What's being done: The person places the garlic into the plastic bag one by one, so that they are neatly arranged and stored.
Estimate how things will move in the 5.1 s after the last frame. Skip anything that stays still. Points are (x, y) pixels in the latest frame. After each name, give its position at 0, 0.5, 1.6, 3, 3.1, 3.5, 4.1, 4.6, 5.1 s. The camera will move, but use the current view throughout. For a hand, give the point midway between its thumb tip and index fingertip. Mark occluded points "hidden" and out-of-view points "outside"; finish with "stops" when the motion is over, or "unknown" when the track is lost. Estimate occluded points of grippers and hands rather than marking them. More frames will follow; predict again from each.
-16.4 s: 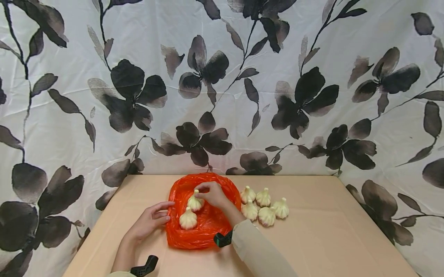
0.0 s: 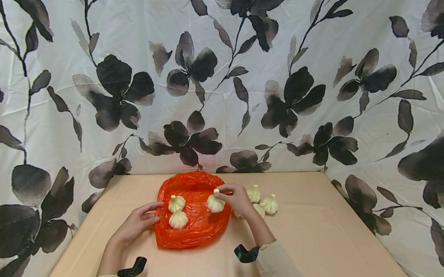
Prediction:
white garlic bulb: (216, 202) (213, 201) (203, 204) (195, 194) (195, 194) (193, 193) (189, 195) (186, 197) (184, 197)
left hand: (158, 212) (158, 212) (155, 215) (158, 211) (158, 211) (157, 212) (152, 214) (149, 217) (149, 217)
right hand: (213, 195) (209, 193) (199, 195) (191, 187) (191, 186) (189, 186) (184, 187) (182, 190) (181, 189)

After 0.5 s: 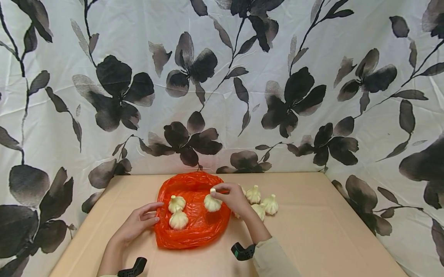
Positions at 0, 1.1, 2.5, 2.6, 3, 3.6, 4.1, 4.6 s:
white garlic bulb: (213, 202) (203, 204) (196, 194) (195, 195) (193, 194) (189, 195) (186, 198) (185, 197)
left hand: (158, 213) (155, 215) (158, 212) (158, 212) (157, 212) (152, 215) (149, 217) (150, 218)
right hand: (209, 193) (199, 196) (191, 187) (191, 187) (189, 186) (185, 188) (182, 190) (182, 190)

